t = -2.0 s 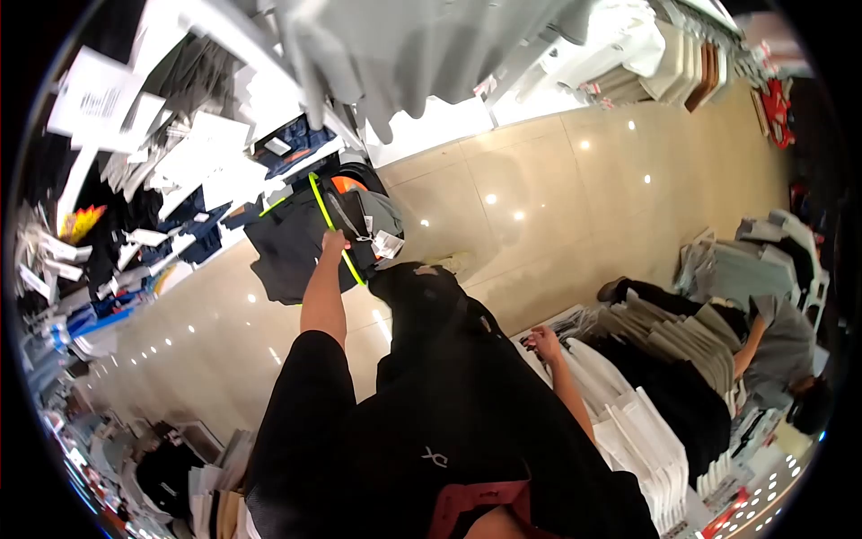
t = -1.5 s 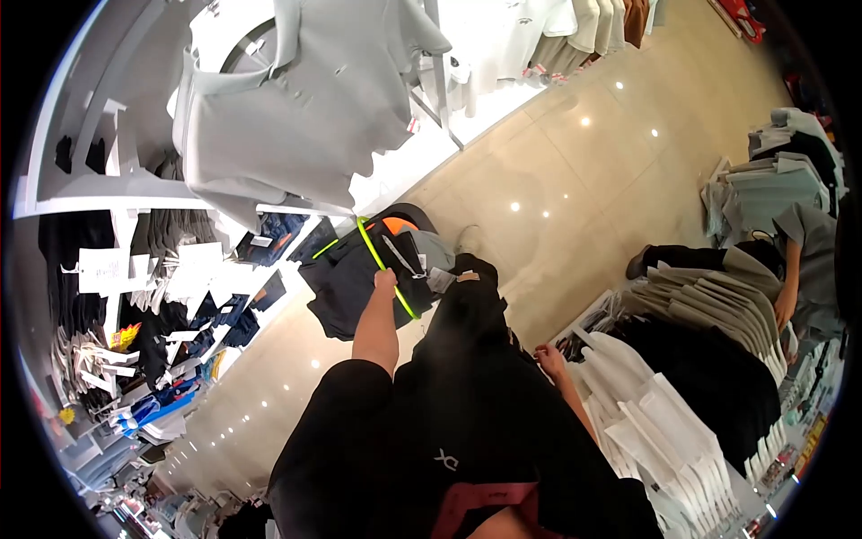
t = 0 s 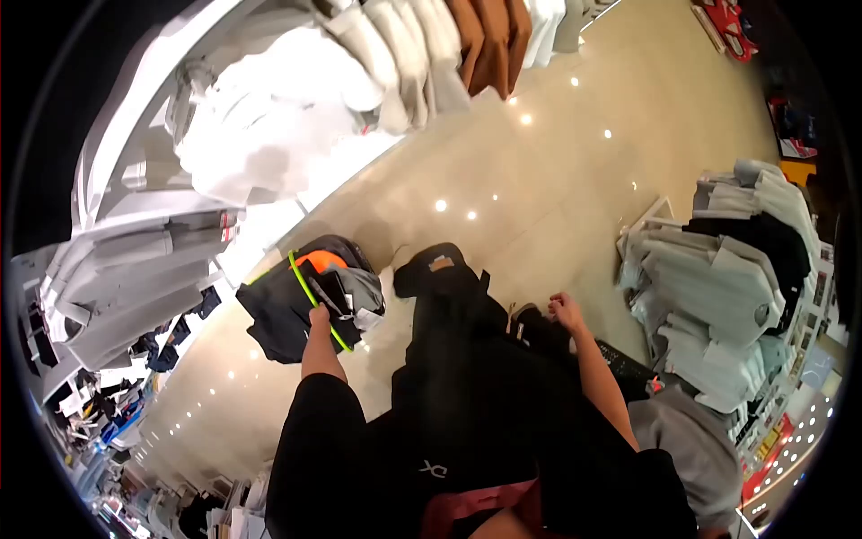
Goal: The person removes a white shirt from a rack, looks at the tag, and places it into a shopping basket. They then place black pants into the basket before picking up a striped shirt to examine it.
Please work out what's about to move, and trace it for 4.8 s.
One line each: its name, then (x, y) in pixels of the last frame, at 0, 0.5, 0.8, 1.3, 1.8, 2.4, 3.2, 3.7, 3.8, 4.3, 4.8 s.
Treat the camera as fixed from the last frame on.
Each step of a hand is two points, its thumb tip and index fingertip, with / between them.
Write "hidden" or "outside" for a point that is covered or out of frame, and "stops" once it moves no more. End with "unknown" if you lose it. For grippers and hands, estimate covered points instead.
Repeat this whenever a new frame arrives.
green-handled shopping basket of clothes: (315, 296) (388, 256) (423, 233) (482, 205) (515, 185) (560, 134) (583, 123) (601, 97) (602, 86) (611, 102) (611, 102)
left hand: (322, 302)/(320, 310) (400, 255)/(402, 264) (452, 221)/(448, 232) (514, 158)/(512, 163) (551, 158)/(545, 170) (593, 108)/(591, 116) (615, 93)/(608, 99) (637, 74)/(628, 77) (641, 68)/(633, 70) (657, 76)/(650, 76) (670, 77)/(667, 77)
right hand: (553, 302)/(551, 299) (588, 252)/(585, 251) (646, 205)/(642, 205) (676, 191)/(673, 193) (688, 161)/(684, 162) (704, 100)/(701, 101) (696, 55)/(693, 56) (695, 15)/(690, 14) outside unknown

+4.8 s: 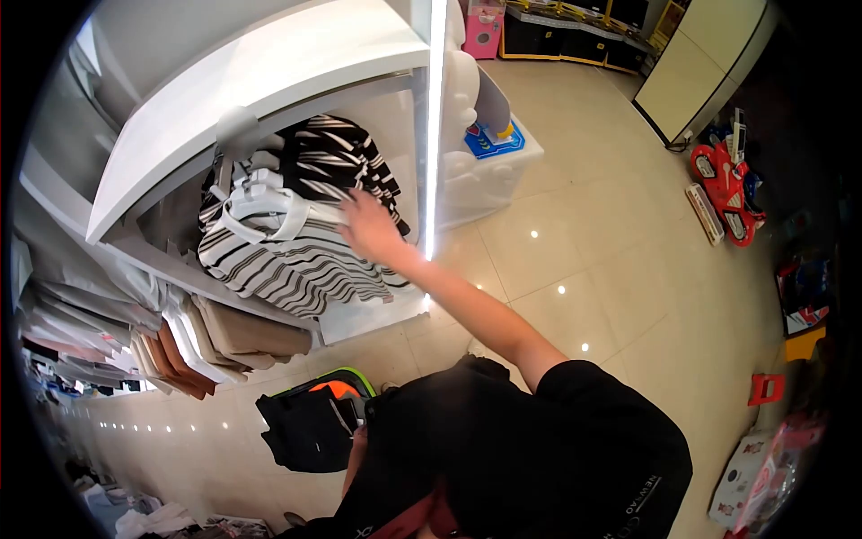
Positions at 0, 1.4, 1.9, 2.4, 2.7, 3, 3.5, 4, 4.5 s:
white striped polo shirt on a hanger: (299, 259) (328, 256) (358, 274) (361, 278) (339, 287) (329, 288) (339, 288) (368, 284) (368, 284)
left hand: (368, 420)/(372, 417) (347, 390)/(348, 388) (290, 311)/(301, 296) (280, 290)/(294, 269) (256, 269)/(271, 256) (278, 269)/(291, 256) (318, 317)/(330, 293) (281, 303)/(291, 293) (293, 316)/(305, 307)
right hand: (345, 227)/(348, 201) (359, 231)/(353, 201) (401, 265)/(388, 232) (406, 266)/(392, 233) (396, 271)/(382, 238) (375, 274)/(368, 233) (357, 268)/(361, 241) (364, 274)/(371, 253) (369, 269)/(379, 245)

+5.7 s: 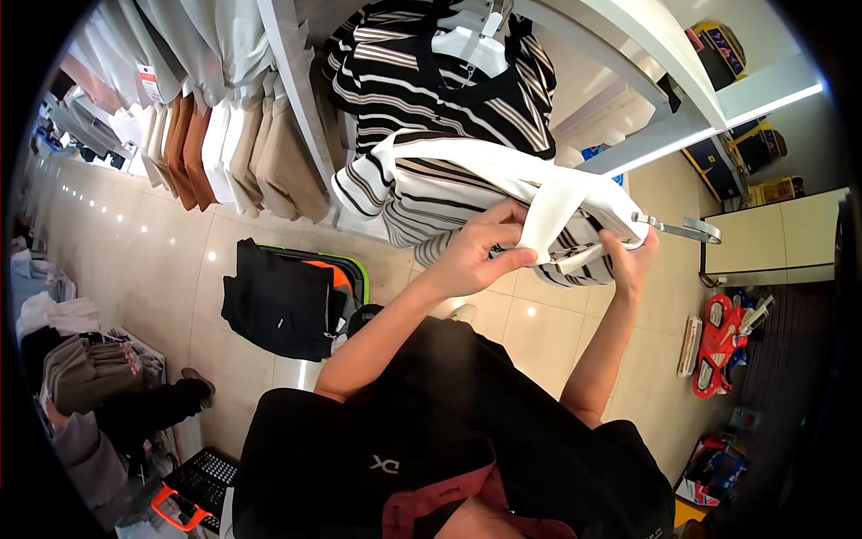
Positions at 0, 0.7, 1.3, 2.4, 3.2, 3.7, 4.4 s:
white striped polo shirt on a hanger: (478, 205) (500, 222) (474, 215) (460, 219) (454, 219) (471, 225) (492, 217)
left hand: (534, 261)/(535, 252) (513, 211)/(505, 222) (543, 218)/(541, 197) (525, 208)/(511, 195) (537, 200)/(525, 204) (539, 203)/(528, 205) (539, 214)/(533, 210)
right hand: (601, 231)/(616, 210) (589, 231)/(600, 205) (566, 221)/(565, 197) (556, 219)/(549, 202) (567, 212)/(555, 199) (571, 215)/(562, 194) (580, 225)/(580, 194)

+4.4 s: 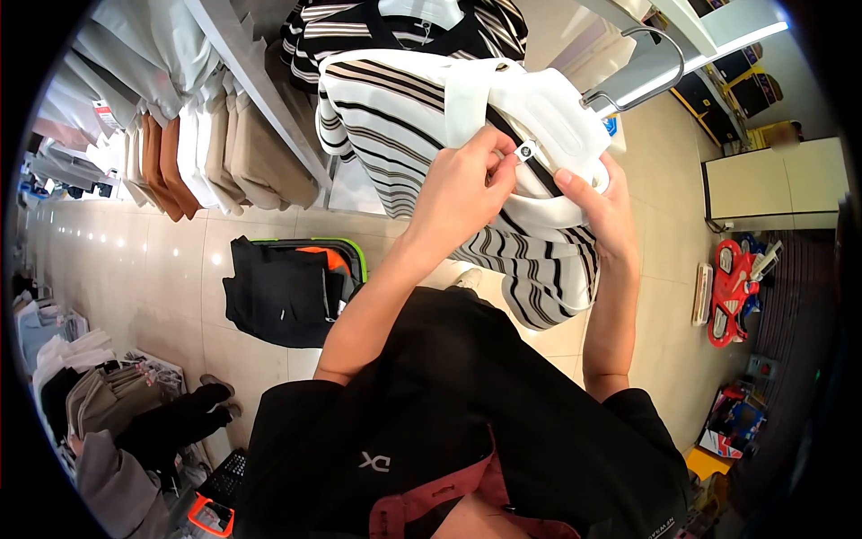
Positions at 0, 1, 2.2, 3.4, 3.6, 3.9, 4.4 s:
white striped polo shirt on a hanger: (458, 175) (467, 178) (489, 174) (474, 190) (470, 198) (483, 192) (491, 189)
left hand: (513, 165)/(505, 161) (506, 161)/(503, 155) (492, 152)/(496, 144) (491, 200)/(502, 184) (488, 192)/(494, 171) (500, 170)/(489, 172) (495, 156)/(504, 170)
right hand: (562, 172)/(560, 136) (569, 176)/(569, 135) (568, 188)/(584, 133) (530, 209)/(543, 151) (515, 211)/(527, 156) (536, 196)/(548, 148) (552, 189)/(563, 145)

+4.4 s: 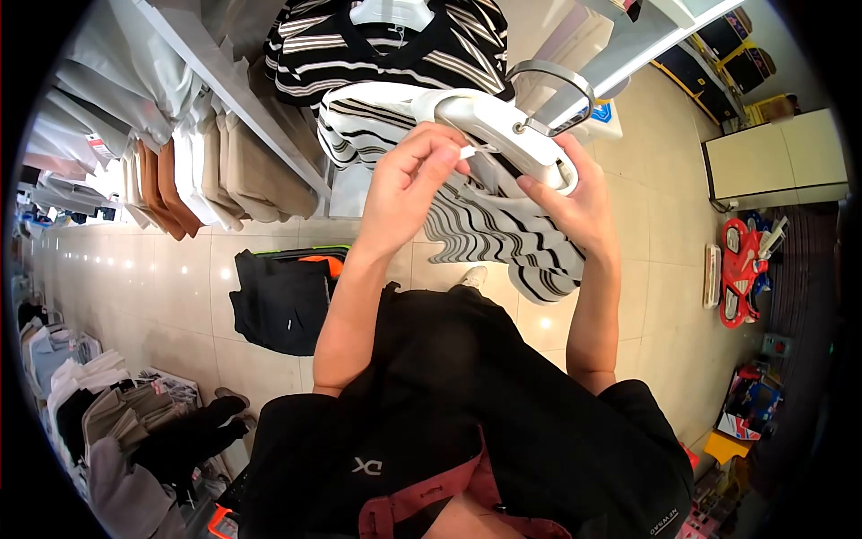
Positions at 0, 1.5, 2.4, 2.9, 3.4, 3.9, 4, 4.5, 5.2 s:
white striped polo shirt on a hanger: (461, 189) (454, 203) (452, 207) (454, 201) (456, 199) (456, 200) (456, 201) (458, 204) (462, 212)
left hand: (457, 155)/(470, 169) (482, 135)/(519, 91) (484, 133)/(515, 92) (486, 132)/(514, 94) (482, 130)/(508, 94) (476, 134)/(504, 104) (475, 135)/(502, 105) (472, 138)/(498, 108) (467, 183)/(472, 154)

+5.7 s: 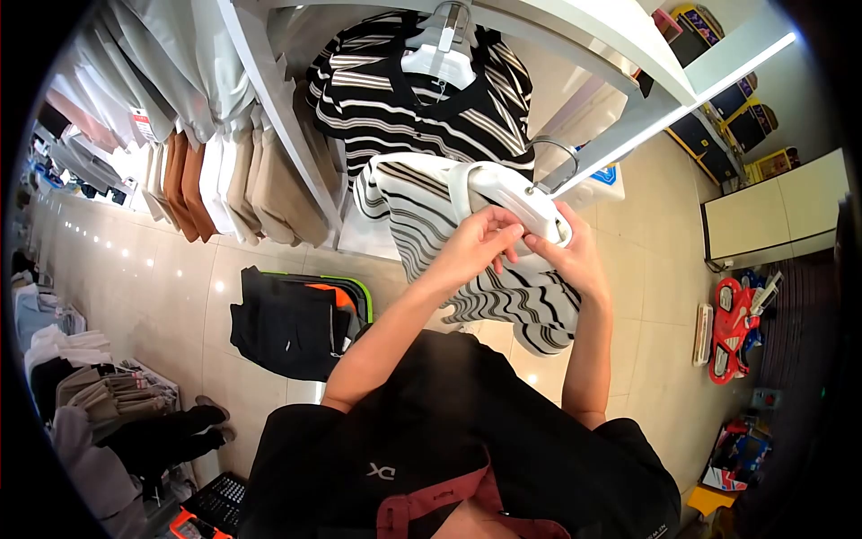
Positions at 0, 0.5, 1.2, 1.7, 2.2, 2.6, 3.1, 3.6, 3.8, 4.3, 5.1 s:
white striped polo shirt on a hanger: (474, 249) (463, 237) (423, 176) (404, 162) (410, 156) (410, 156) (410, 156) (410, 156) (410, 156) (392, 165) (389, 164)
left hand: (521, 232)/(525, 230) (497, 200)/(495, 193) (450, 169)/(456, 150) (431, 201)/(444, 193) (450, 225)/(462, 220) (478, 235)/(489, 234) unknown
right hand: (529, 240)/(536, 208) (521, 256)/(538, 198) (517, 179)/(511, 156) (479, 150)/(481, 129) (767, 466)/(752, 480) (737, 523)/outside (728, 532)/(702, 538) (737, 489)/(718, 506) (542, 136)/(545, 127) (431, 208)/(457, 171) (434, 261)/(463, 211)

